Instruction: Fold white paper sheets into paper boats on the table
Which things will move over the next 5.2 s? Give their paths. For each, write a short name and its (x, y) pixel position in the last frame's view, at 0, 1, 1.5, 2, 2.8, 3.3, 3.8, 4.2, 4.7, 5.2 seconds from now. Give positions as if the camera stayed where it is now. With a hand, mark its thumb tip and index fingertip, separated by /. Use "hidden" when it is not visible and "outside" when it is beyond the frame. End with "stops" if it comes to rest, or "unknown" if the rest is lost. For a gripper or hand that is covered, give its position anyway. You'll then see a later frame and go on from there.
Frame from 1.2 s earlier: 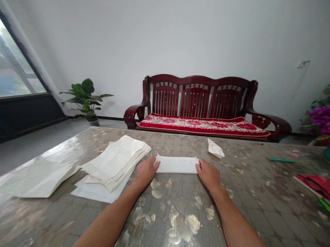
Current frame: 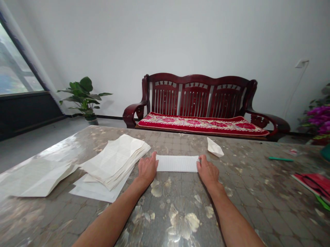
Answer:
white lined paper sheet: (177, 163) (177, 164) (177, 163) (178, 163) (176, 162) (176, 170) (176, 170) (177, 171) (178, 164) (179, 170)
left hand: (156, 161)/(155, 154) (172, 165)/(171, 161) (178, 169)/(181, 160) (177, 169)/(180, 159) (158, 159)/(157, 152) (157, 158)/(158, 148) (170, 169)/(169, 155) (177, 181)/(176, 159) (169, 163)/(173, 156) (165, 161)/(168, 163)
right hand: (199, 162)/(200, 160) (195, 165)/(197, 163) (187, 167)/(183, 160) (177, 167)/(179, 158) (194, 164)/(196, 156) (197, 163)/(198, 153) (198, 166)/(194, 157) (197, 164)/(194, 159) (184, 172)/(184, 172) (203, 159)/(200, 152)

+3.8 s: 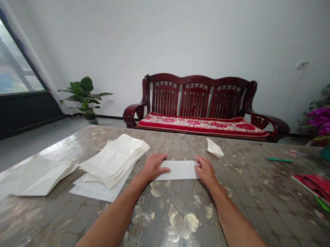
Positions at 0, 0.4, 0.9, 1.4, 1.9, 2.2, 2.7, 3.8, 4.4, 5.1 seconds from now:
white lined paper sheet: (176, 170) (176, 171) (178, 165) (178, 170) (176, 167) (179, 171) (179, 161) (177, 158) stops
left hand: (169, 169)/(168, 155) (176, 182)/(176, 160) (169, 163)/(173, 156) (165, 161)/(168, 163) (164, 162)/(165, 160) (164, 164)/(169, 163) (166, 167)/(169, 166) (162, 162)/(161, 153) (167, 163)/(170, 161) (179, 166)/(174, 154)
right hand: (197, 166)/(193, 157) (197, 164)/(193, 159) (184, 173)/(183, 173) (202, 160)/(200, 152) (189, 169)/(184, 158) (191, 169)/(185, 165) (191, 169)/(189, 168) (193, 162)/(196, 166) (187, 167)/(180, 162) (183, 167)/(183, 157)

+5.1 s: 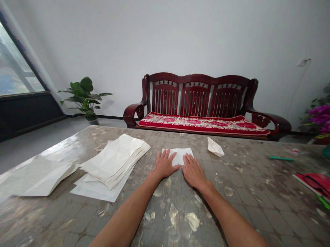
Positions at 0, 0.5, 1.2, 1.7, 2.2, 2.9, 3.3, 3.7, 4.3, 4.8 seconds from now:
left hand: (180, 166)/(175, 153) (179, 166)/(176, 154) (171, 159)/(169, 151) (169, 156)/(170, 148) (168, 154)/(170, 151) (168, 165)/(173, 166) (166, 170)/(171, 168) (169, 168)/(170, 169) (171, 165)/(169, 168) (172, 168)/(169, 168)
right hand: (183, 166)/(184, 156) (181, 159)/(181, 153) (188, 157)/(191, 150) (184, 168)/(181, 159) (186, 169)/(179, 164) (186, 172)/(180, 171) (184, 166)/(187, 171) (187, 164)/(188, 168) stops

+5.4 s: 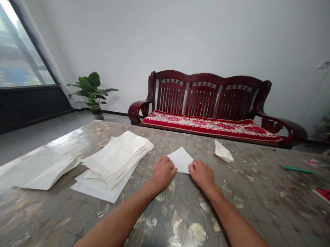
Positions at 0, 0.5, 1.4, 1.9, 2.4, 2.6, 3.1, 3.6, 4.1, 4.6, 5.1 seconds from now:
left hand: (175, 168)/(173, 170) (175, 168)/(172, 170) (175, 168)/(175, 166) (178, 169)/(184, 168) (178, 169)/(183, 168) (177, 169)/(183, 167) (177, 171)/(184, 168) (180, 176)/(184, 174) (181, 184)/(185, 180) (181, 184)/(187, 178) (180, 183)/(186, 177)
right hand: (192, 165)/(192, 170) (192, 165)/(192, 169) (192, 165)/(193, 168) (192, 165)/(193, 166) (192, 165)/(193, 166) (192, 165)/(193, 165) (193, 163)/(194, 163) (192, 163)/(194, 162) (195, 163)/(197, 162) (194, 164)/(192, 166) (190, 169)/(189, 169)

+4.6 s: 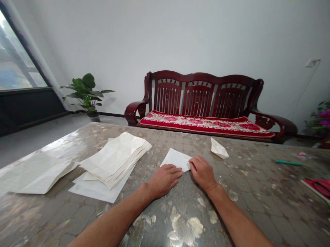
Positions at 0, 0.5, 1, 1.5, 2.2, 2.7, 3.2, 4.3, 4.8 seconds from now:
left hand: (179, 181)/(184, 176) (178, 180)/(184, 175) (177, 181)/(182, 175) (177, 180)/(180, 176) (177, 181)/(182, 177) (183, 185)/(186, 182) (170, 183)/(180, 177) (167, 168)/(170, 165) (161, 168)/(169, 168)
right hand: (191, 162)/(189, 164) (187, 167)/(187, 166) (185, 167)/(185, 166) (185, 167)/(183, 165) (192, 163)/(191, 157) (188, 168)/(181, 167) (188, 167)/(182, 165) stops

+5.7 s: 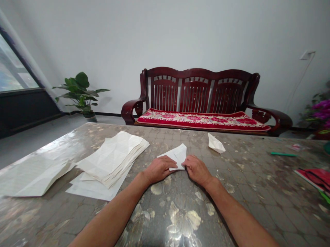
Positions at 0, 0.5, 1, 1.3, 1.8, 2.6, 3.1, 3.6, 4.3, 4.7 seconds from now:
left hand: (175, 170)/(179, 169) (176, 165)/(178, 165) (173, 157)/(172, 162) (172, 155)/(170, 162) (171, 157)/(170, 160) (171, 156)/(169, 158) (171, 155)/(170, 158) (171, 155)/(169, 158) (172, 156)/(170, 157) (172, 155)/(171, 155)
right hand: (187, 165)/(182, 168) (185, 169)/(184, 172) (184, 164)/(183, 169) (185, 164)/(184, 167) (184, 165)/(179, 162) (184, 166)/(178, 159) (184, 165)/(177, 160) stops

